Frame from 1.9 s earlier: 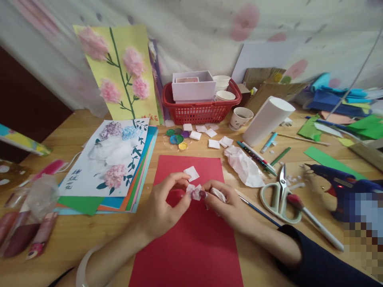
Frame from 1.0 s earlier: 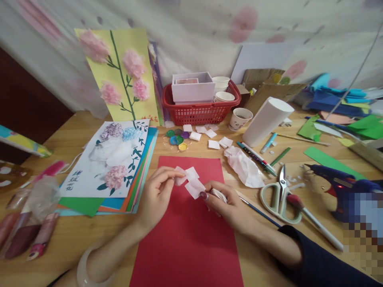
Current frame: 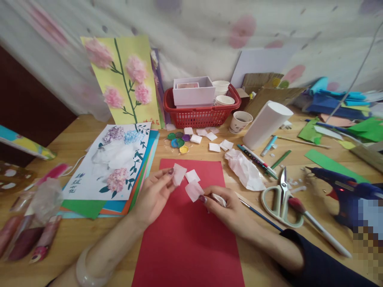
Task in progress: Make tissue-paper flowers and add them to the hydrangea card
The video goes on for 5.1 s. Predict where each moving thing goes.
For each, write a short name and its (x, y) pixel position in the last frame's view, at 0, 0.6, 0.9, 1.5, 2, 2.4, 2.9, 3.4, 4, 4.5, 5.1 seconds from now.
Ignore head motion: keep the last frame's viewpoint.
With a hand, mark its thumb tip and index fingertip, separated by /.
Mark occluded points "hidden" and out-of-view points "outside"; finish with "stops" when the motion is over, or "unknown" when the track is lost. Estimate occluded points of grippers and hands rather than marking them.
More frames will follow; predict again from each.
bunch of white tissue squares: (219, 199) (219, 197) (220, 193) (218, 197) (217, 201) (216, 201) (216, 200) (213, 204) (216, 216) stops
pale pink tissue square: (193, 190) (167, 165) (115, 148) hidden hidden hidden hidden hidden hidden hidden hidden
pale pink tissue square: (193, 176) (193, 176) (193, 176) (190, 179) (199, 198) (198, 198) (198, 198) (193, 204) (196, 210) (195, 211) (193, 207)
left hand: (177, 173)/(176, 173) (159, 166)/(162, 163) (118, 152)/(117, 144) (186, 174)/(184, 177) (173, 173)/(177, 168) (151, 157)/(156, 150) (139, 157)/(142, 151) (191, 199)/(185, 200) (202, 221)/(188, 221) (199, 225)/(186, 220) (198, 225)/(186, 213)
right hand: (202, 197)/(201, 204) (201, 194)/(196, 196) (205, 187)/(200, 190) (209, 185)/(208, 200) (198, 197)/(207, 209) (198, 197)/(206, 209) (197, 198)/(206, 209) (196, 200)/(200, 209) (199, 214)/(201, 225) (196, 221)/(196, 225) (197, 218)/(193, 221)

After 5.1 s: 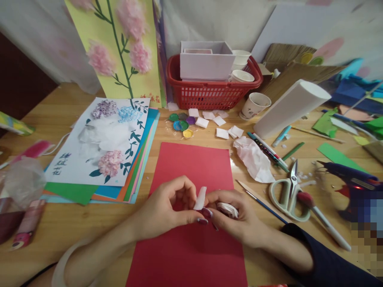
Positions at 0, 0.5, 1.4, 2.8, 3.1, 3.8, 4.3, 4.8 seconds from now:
bunch of white tissue squares: (227, 210) (229, 205) (228, 203) stops
pale pink tissue square: (200, 199) (203, 195) (197, 192) (199, 192) (198, 193) (197, 193) (194, 185) (199, 193)
left hand: (206, 219)/(192, 205) (193, 196)/(203, 198) (187, 191)/(194, 189) (192, 196)/(205, 189) (194, 195)/(203, 195) (191, 195)/(199, 195) (187, 181)/(187, 182) (169, 168)/(173, 173)
right hand: (205, 212)/(198, 213) (206, 203)/(198, 203) (205, 200)/(201, 201) (206, 196)/(202, 197) (204, 199)/(201, 201) (204, 198)/(200, 201) (204, 199)/(203, 201) (205, 198)/(203, 202)

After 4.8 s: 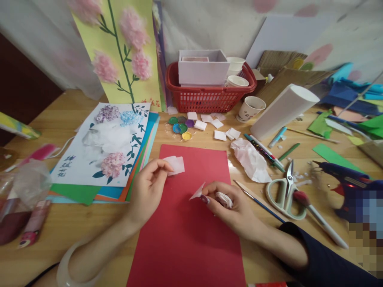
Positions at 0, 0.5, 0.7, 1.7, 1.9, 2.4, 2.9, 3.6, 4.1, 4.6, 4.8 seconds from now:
bunch of white tissue squares: (224, 200) (224, 199) (223, 199) (226, 193) (229, 180) (219, 188) (221, 187) (227, 191) (226, 188) (223, 184) (228, 182)
pale pink tissue square: (197, 192) (193, 189) (190, 180) (184, 169) (133, 132) hidden hidden hidden hidden hidden hidden
pale pink tissue square: hidden hidden hidden hidden hidden hidden hidden (209, 182) (203, 181) (199, 172) (199, 175)
left hand: (168, 169)/(173, 173) (187, 188)/(194, 189) (181, 176)/(185, 177) (175, 162)/(177, 159) (130, 134)/(131, 132) (147, 148)/(152, 145) (214, 190)/(214, 196) (209, 185)/(198, 190) (196, 184)/(199, 181) (192, 181)/(195, 175) (187, 181)/(194, 179)
right hand: (203, 197)/(202, 200) (202, 197)/(198, 198) (202, 197)/(199, 199) (206, 187)/(199, 189) (216, 172)/(204, 181) (214, 165)/(208, 167) (219, 163)/(208, 166) (215, 189)/(205, 174) (214, 187)/(203, 171) (213, 186)/(208, 174) (221, 192)/(216, 184)

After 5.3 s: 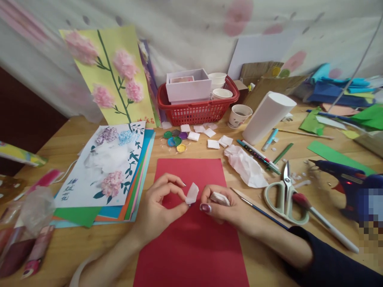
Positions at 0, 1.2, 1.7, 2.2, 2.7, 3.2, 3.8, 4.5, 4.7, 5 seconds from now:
bunch of white tissue squares: (220, 199) (218, 199) (219, 197) (219, 196) (219, 196) (217, 201) (218, 200) (215, 211) (215, 210) (216, 207)
pale pink tissue square: (192, 194) (198, 195) (196, 193) (195, 193) (191, 193) (196, 195) (194, 194) (195, 204) (196, 204) (192, 198)
left hand: (184, 200)/(184, 203) (189, 202)/(194, 199) (186, 198)/(193, 195) (183, 198)/(189, 197) (178, 192)/(181, 194) (185, 201)/(192, 201) (184, 195)/(186, 193) (189, 198)/(195, 200) (190, 200)/(195, 202) (184, 192)/(187, 195)
right hand: (200, 207)/(205, 209) (200, 200)/(200, 203) (199, 196)/(199, 201) (200, 196)/(199, 200) (200, 196)/(201, 200) (196, 203)/(199, 208) (198, 200)/(200, 206) (197, 211)/(193, 219) (197, 211)/(192, 219) (197, 207)/(193, 214)

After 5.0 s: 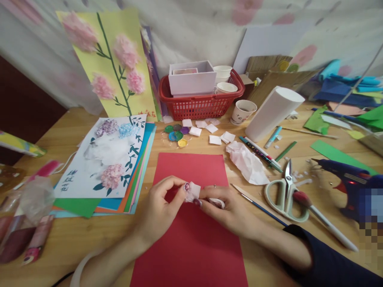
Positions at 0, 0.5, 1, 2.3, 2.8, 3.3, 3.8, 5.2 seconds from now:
bunch of white tissue squares: (217, 203) (218, 196) (221, 191) (219, 199) (221, 196) (221, 194) (219, 199) (216, 196)
pale pink tissue square: (193, 192) (191, 186) (198, 182) (197, 191) (192, 188) (200, 189) (196, 188) (152, 156)
left hand: (185, 186)/(188, 190) (181, 179)/(183, 177) (167, 172)/(171, 168) (188, 194)/(195, 194) (181, 184)/(184, 185) (170, 172)/(170, 172) (189, 192)/(195, 190) (147, 159)/(146, 156)
right hand: (197, 201)/(193, 209) (198, 193)/(202, 203) (202, 186)/(208, 200) (201, 196)/(199, 203) (205, 195)/(202, 201) (205, 192)/(205, 200) (200, 196)/(197, 201) (198, 195)/(198, 205)

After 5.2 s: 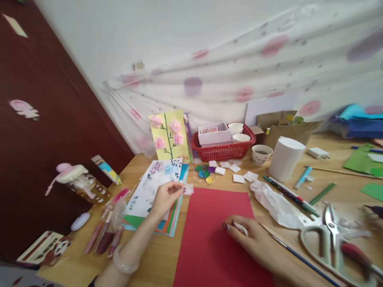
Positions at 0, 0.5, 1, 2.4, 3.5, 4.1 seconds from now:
pale pink tissue square: hidden hidden hidden (220, 220) (225, 235) (218, 219)
left hand: (185, 190)/(184, 189) (153, 165)/(151, 162) (150, 163)/(149, 161) (213, 219)/(214, 221) (229, 244)/(218, 240) (209, 213)/(207, 211)
right hand: (223, 223)/(226, 237) (224, 226)/(229, 240) (225, 223)/(228, 236) (229, 225)/(236, 232) (224, 230)/(231, 241) (225, 220)/(227, 228)

